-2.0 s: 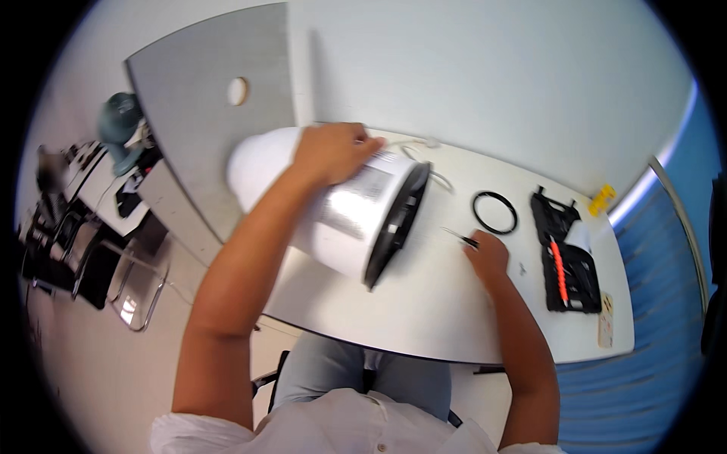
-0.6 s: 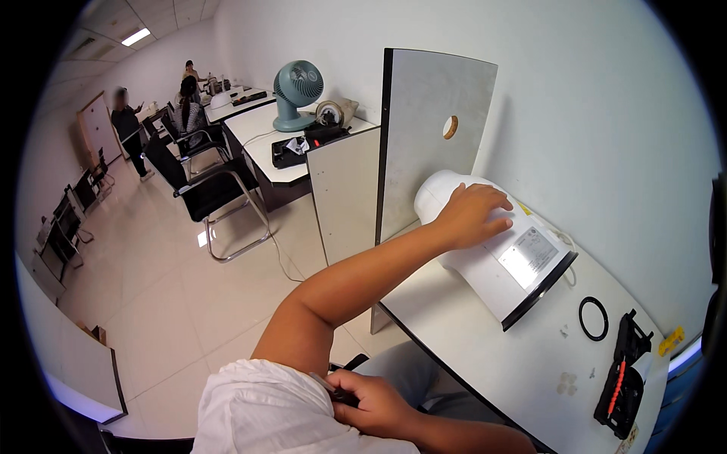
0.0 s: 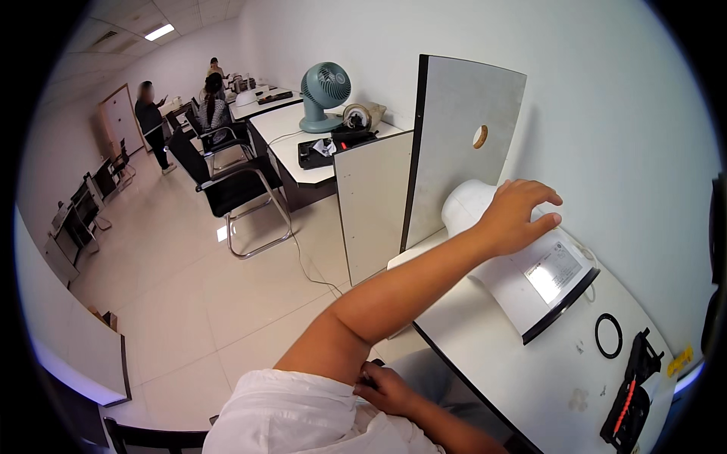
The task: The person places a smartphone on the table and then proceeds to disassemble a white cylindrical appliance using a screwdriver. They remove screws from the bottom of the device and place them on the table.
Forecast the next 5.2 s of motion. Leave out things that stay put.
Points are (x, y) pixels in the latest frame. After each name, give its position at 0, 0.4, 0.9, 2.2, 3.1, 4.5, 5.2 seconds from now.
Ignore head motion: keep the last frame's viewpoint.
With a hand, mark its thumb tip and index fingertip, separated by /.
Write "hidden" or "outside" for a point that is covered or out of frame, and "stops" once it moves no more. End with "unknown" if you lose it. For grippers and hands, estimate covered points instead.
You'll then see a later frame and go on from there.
black-handled screwdriver: (366, 380) (357, 369) (332, 358) (629, 326) (631, 328) (573, 366) (590, 322)
left hand: (552, 221)/(553, 206) (522, 264)/(526, 250) (539, 268)/(541, 256) outside outside outside (579, 236)/(577, 219)
right hand: (349, 390)/(351, 379) (346, 388)/(339, 376) (325, 375)/(341, 373) (628, 315)/(619, 317) (621, 323)/(616, 327) (565, 362)/(563, 361) (589, 331)/(591, 320)

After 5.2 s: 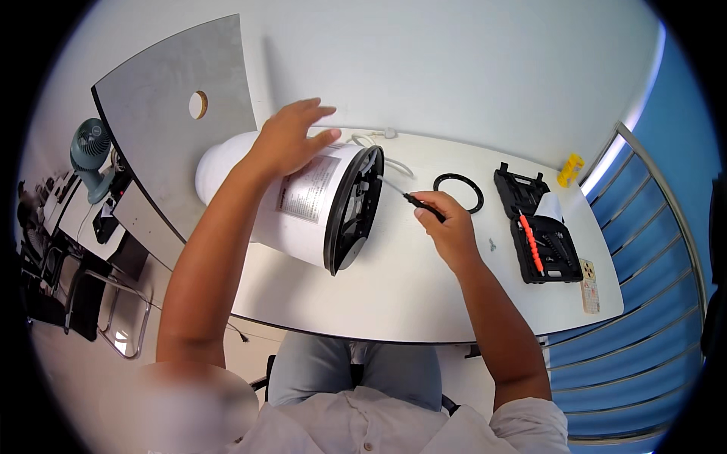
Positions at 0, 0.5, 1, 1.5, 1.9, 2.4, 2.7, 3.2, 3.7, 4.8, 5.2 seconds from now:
white cylindrical appliance with black base: (293, 200) (294, 207) (299, 212) (294, 219) (296, 220) (294, 222) (290, 224) (284, 225) (289, 220) (302, 224) (299, 224)
black-handled screwdriver: (416, 202) (406, 223) (403, 227) (397, 225) (394, 229) (393, 227) (393, 229) (386, 234) (389, 219) (398, 219) (398, 215)
left hand: (333, 131)/(328, 115) (322, 161)/(320, 146) (320, 160)/(325, 148) (310, 174)/(313, 154) (315, 176)/(315, 157) (314, 181)/(311, 159) (310, 194)/(300, 162) (312, 208)/(305, 163) (322, 176)/(316, 152) (334, 164)/(324, 157) (328, 167)/(321, 158)
right hand: (420, 212)/(416, 199) (408, 232)/(404, 219) (405, 235)/(409, 226) (401, 238)/(399, 222) (396, 242)/(397, 223) (397, 242)/(399, 222) (404, 238)/(406, 231) (393, 238)/(392, 244) (394, 229)/(401, 223) (397, 228)/(404, 230) (404, 227)/(412, 223)

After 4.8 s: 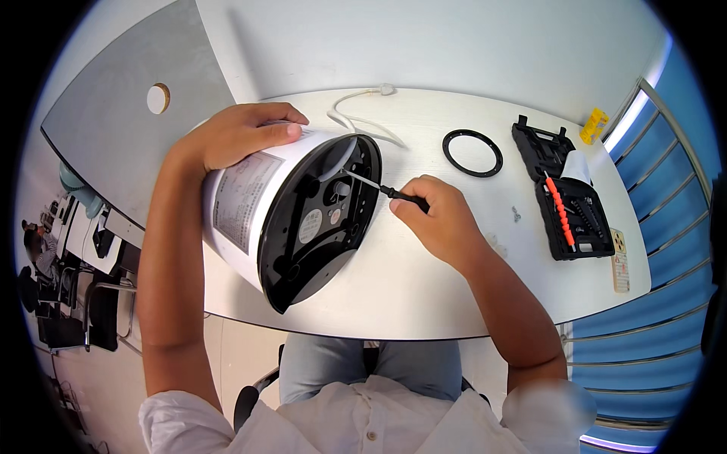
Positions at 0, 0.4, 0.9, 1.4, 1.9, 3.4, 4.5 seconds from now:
white cylindrical appliance with black base: (284, 209) (280, 211) (275, 211) (272, 206) stops
right hand: (393, 205)/(403, 205) (401, 203)/(410, 197) (397, 194)/(414, 203) (393, 203)/(412, 201) (394, 200)/(418, 207) (392, 203)/(409, 196) (405, 201)/(406, 188)

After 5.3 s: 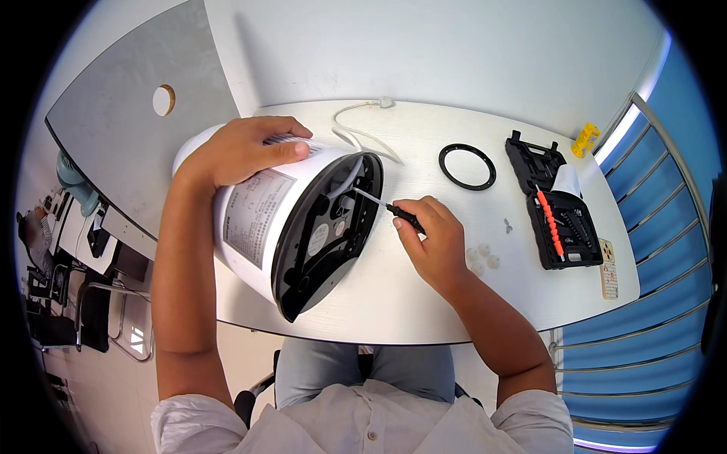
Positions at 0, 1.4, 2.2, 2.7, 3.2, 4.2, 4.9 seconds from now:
black-handled screwdriver: (396, 211) (371, 196) (440, 195) (380, 234) (385, 226) (385, 228) (380, 236)
left hand: (306, 152)/(302, 137) (308, 151)/(303, 137) (307, 153)/(302, 137) (313, 141)/(306, 134) stops
right hand: (397, 220)/(401, 207) (352, 195)/(361, 187) (440, 202)/(443, 198) (388, 249)/(382, 229) (395, 231)/(400, 227) (394, 235)/(401, 231) (388, 250)/(398, 244)

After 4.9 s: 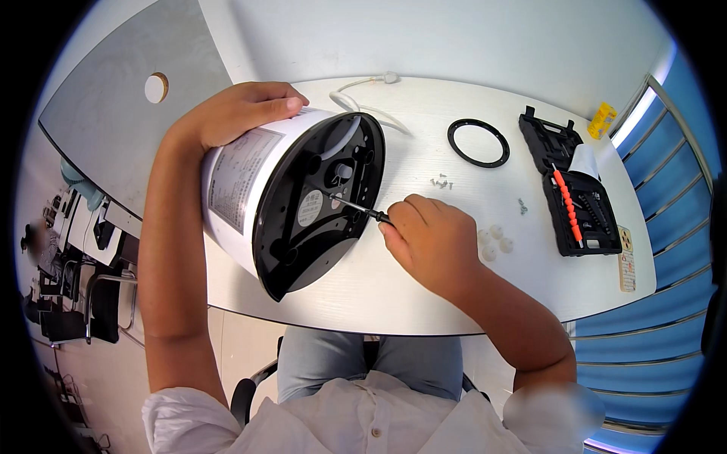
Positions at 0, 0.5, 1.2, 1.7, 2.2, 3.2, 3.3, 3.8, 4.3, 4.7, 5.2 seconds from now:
left hand: (302, 109)/(299, 110) (300, 111)/(298, 111) (300, 114)/(296, 112) (299, 112)/(296, 111) (299, 113)/(295, 113) (300, 112)/(297, 112) (300, 112)/(297, 112) (293, 114)/(292, 109) (291, 115)/(293, 110) (290, 118)/(291, 110) (295, 114)/(297, 112)
right hand: (387, 231)/(398, 224) (387, 232)/(394, 215) (387, 225)/(394, 229) (384, 226)/(400, 225) (389, 225)/(400, 223) (397, 226)/(399, 215) (401, 220)/(398, 212) (389, 228)/(393, 215) (395, 226)/(391, 225) (392, 225)/(391, 228) (398, 217)/(404, 211)

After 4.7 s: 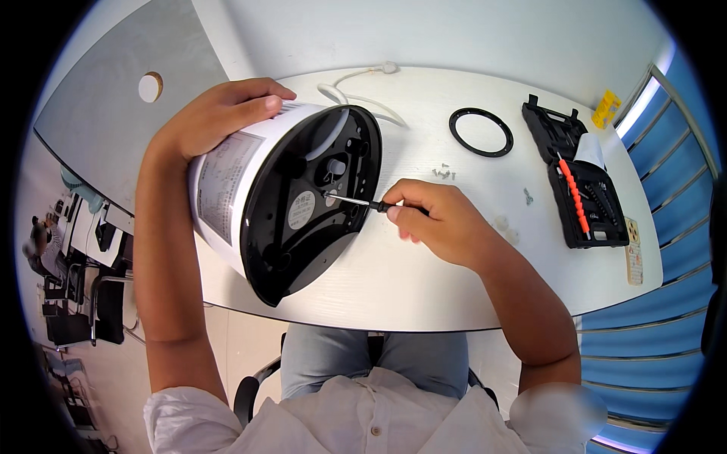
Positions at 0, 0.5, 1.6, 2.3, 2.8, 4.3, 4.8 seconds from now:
black-handled screwdriver: (381, 207) (385, 202) (389, 194) (390, 196) (389, 197) (408, 201) (359, 188)
small silver screw: (326, 195) (330, 193) (337, 187) (337, 187) (341, 188) (342, 192) (333, 193)
left hand: (282, 109)/(286, 102) (287, 104)/(292, 103) (295, 98)/(295, 101) stops
right hand: (392, 217)/(392, 221) (398, 209)/(404, 202) (401, 201)/(405, 194) (397, 205)/(403, 193) (396, 205)/(399, 193) (383, 210)/(389, 200) (332, 195)/(347, 191)

